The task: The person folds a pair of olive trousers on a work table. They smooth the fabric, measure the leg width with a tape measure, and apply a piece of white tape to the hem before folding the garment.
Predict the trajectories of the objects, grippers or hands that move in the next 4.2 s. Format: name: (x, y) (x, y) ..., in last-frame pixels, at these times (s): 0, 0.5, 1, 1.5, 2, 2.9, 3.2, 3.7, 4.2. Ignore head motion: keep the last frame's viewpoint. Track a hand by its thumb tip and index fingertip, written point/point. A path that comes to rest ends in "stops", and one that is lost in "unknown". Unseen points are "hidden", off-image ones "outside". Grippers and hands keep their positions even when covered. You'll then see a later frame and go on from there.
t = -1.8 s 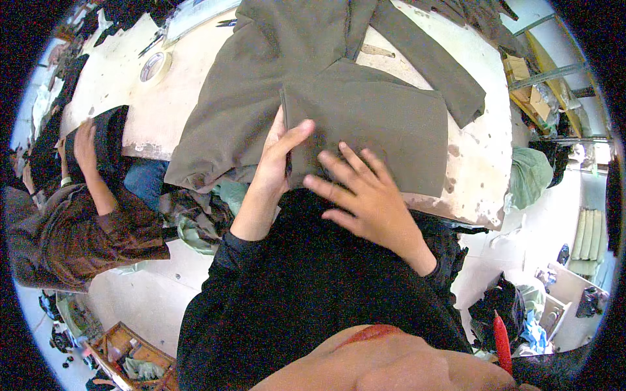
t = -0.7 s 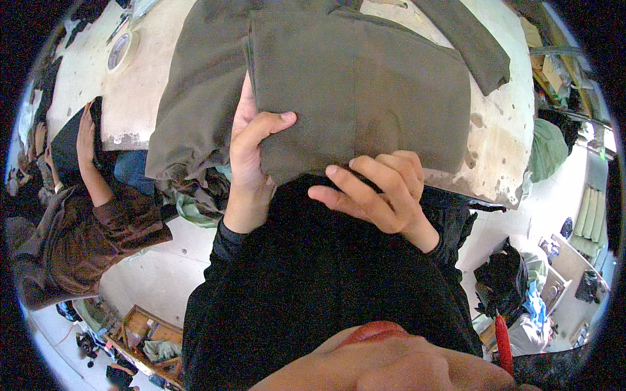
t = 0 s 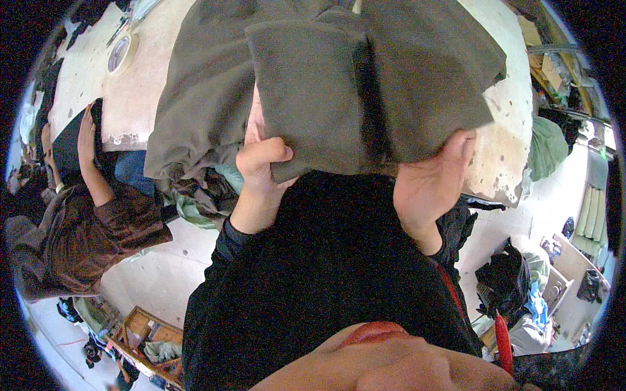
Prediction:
olive garment: (318, 88) (324, 90) (333, 80) (385, 86) (373, 80) (302, 88) (299, 85) (297, 90) (334, 111)
left hand: (286, 154)/(277, 63) (256, 159)/(263, 71) (212, 129)/(307, 73) (292, 124)/(338, 48) (392, 159)/(408, 127) (95, 140)/(94, 136) (251, 102)/(271, 68) (192, 110)/(200, 75) (187, 103)/(200, 65)
right hand: (445, 139)/(450, 112) (480, 150)/(471, 113) (338, 173)/(381, 112) (493, 147)/(467, 103) (475, 140)/(451, 106) (554, 176)/(555, 182) (429, 117)/(454, 85) (485, 123)/(503, 103) (471, 134)/(487, 107)

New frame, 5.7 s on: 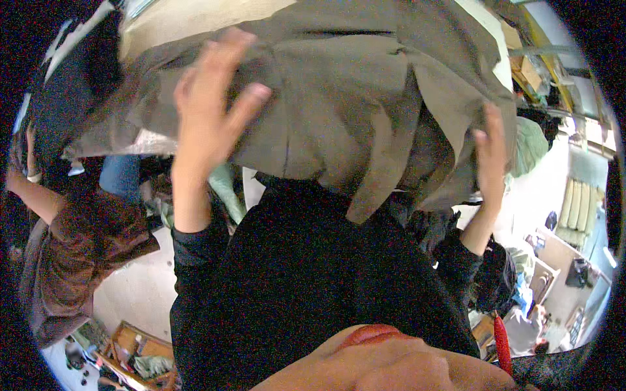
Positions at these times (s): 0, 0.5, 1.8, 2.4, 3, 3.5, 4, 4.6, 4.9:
olive garment: (328, 108) (374, 85) (370, 89) (375, 76) (378, 63) (364, 71) (360, 74) (330, 58) (249, 177)
left hand: (241, 78)/(226, 38) (335, 130)/(361, 103) (341, 158)/(367, 106) (343, 173)/(361, 127) (348, 153)/(359, 125) (346, 159)/(352, 143) (345, 160)/(358, 145) (300, 167)/(294, 117) (200, 262)/(201, 229)
right hand: (482, 135)/(493, 112) (385, 154)/(381, 115) (384, 178)/(386, 129) (392, 56)/(393, 27) (400, 68)/(394, 49) (374, 161)/(368, 140) (404, 142)/(381, 116) (367, 134)/(356, 119) (367, 215)/(325, 195)

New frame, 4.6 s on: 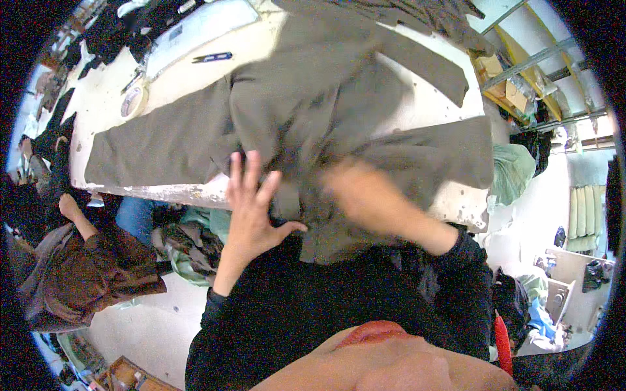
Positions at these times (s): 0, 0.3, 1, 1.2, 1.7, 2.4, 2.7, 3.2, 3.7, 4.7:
olive garment: (308, 132) (250, 227) hidden hidden hidden hidden hidden hidden (175, 288) (175, 288)
olive garment: hidden outside outside outside outside outside (379, 113) (376, 142) (377, 136) (310, 107)
olive garment: (421, 61) (421, 61) (337, 79) (347, 95) (315, 67) (342, 100) hidden hidden hidden outside
left hand: (292, 223)/(283, 183) (206, 299)/(209, 272) (294, 117)/(303, 85) (326, 84)/(329, 61) (284, 58)/(274, 44) (351, 63)/(350, 43) (334, 51)/(335, 31) (340, 185)/(320, 127) (326, 100)/(357, 78) (202, 50)/(215, 32)
right hand: (347, 193)/(338, 180) (339, 257)/(305, 243) (339, 135)/(334, 133) (313, 45)/(315, 50) outside outside (379, 242)/(367, 230) (404, 112)/(400, 83) (417, 34)/(400, 21) unknown

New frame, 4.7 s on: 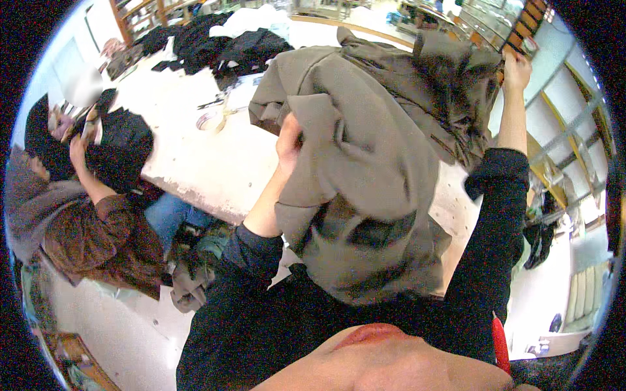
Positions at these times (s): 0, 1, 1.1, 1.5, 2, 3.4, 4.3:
olive garment: (357, 181) (379, 179) (376, 175) (440, 128) (414, 88) (370, 218) (376, 212)
olive garment: (445, 98) (468, 129) (468, 129) (468, 129) (468, 129) hidden hidden
left hand: (301, 113)/(311, 102) (283, 143)/(282, 117) (293, 138)/(302, 112) outside unknown
right hand: (495, 45)/(497, 48) (486, 193)/(482, 191) (431, 210)/(438, 202) (585, 165)/(579, 149) (589, 185)/(592, 169) (383, 256)/(389, 226) (386, 216)/(392, 175)

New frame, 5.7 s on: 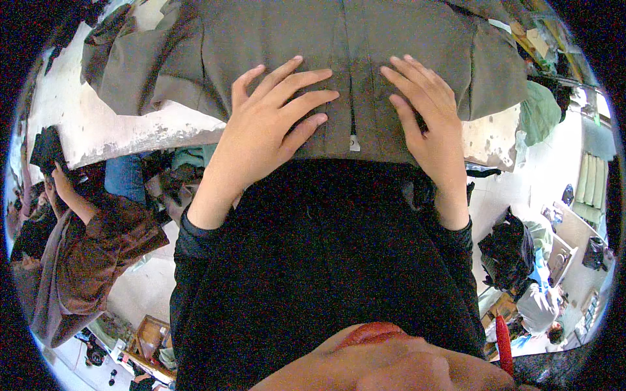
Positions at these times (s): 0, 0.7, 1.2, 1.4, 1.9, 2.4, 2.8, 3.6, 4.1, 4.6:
olive garment: (337, 64) (333, 67) (328, 55) (327, 53) (318, 65) (321, 70) (322, 61) (315, 43) (313, 46) (315, 57)
left hand: (320, 130)/(336, 93) (321, 133)/(327, 95) (322, 137)/(330, 117) (330, 134)/(327, 127) (329, 133)/(326, 122) (321, 153)/(323, 142) (325, 132)/(326, 119) (311, 114)/(318, 104) (305, 103)/(308, 86) (287, 139)/(298, 128)
right hand: (388, 105)/(382, 67) (371, 140)/(374, 126) (383, 50)/(362, 38) outside (363, 30)/(350, 10) (367, 151)/(352, 133) (353, 146)/(351, 124) outside (362, 115)/(338, 94) (358, 134)/(335, 119)

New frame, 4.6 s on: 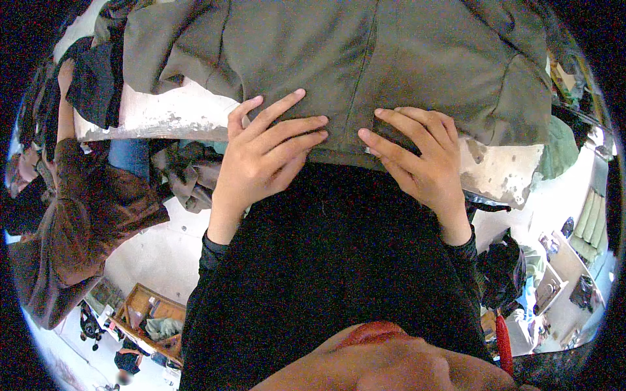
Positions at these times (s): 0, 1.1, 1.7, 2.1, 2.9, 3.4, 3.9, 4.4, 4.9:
olive garment: (352, 64) (361, 52) (363, 70) (358, 62) (359, 61) (350, 74) (356, 72) (370, 64) (380, 83)
left hand: (309, 146)/(323, 137) (342, 156)/(352, 146) (333, 158)/(343, 150) (328, 154)/(337, 146) (335, 127)/(342, 114) (283, 148)/(299, 137) (304, 145)/(317, 125) (292, 103)/(309, 62) (352, 130)/(369, 83)
right hand: (383, 152)/(364, 135) (387, 8)/outside (375, 167)/(369, 151) (371, 160)/(365, 146) (375, 144)/(368, 125) (371, 167)/(363, 146) (460, 121)/(470, 97) (471, 134)/(494, 112) (486, 117)/(498, 94)

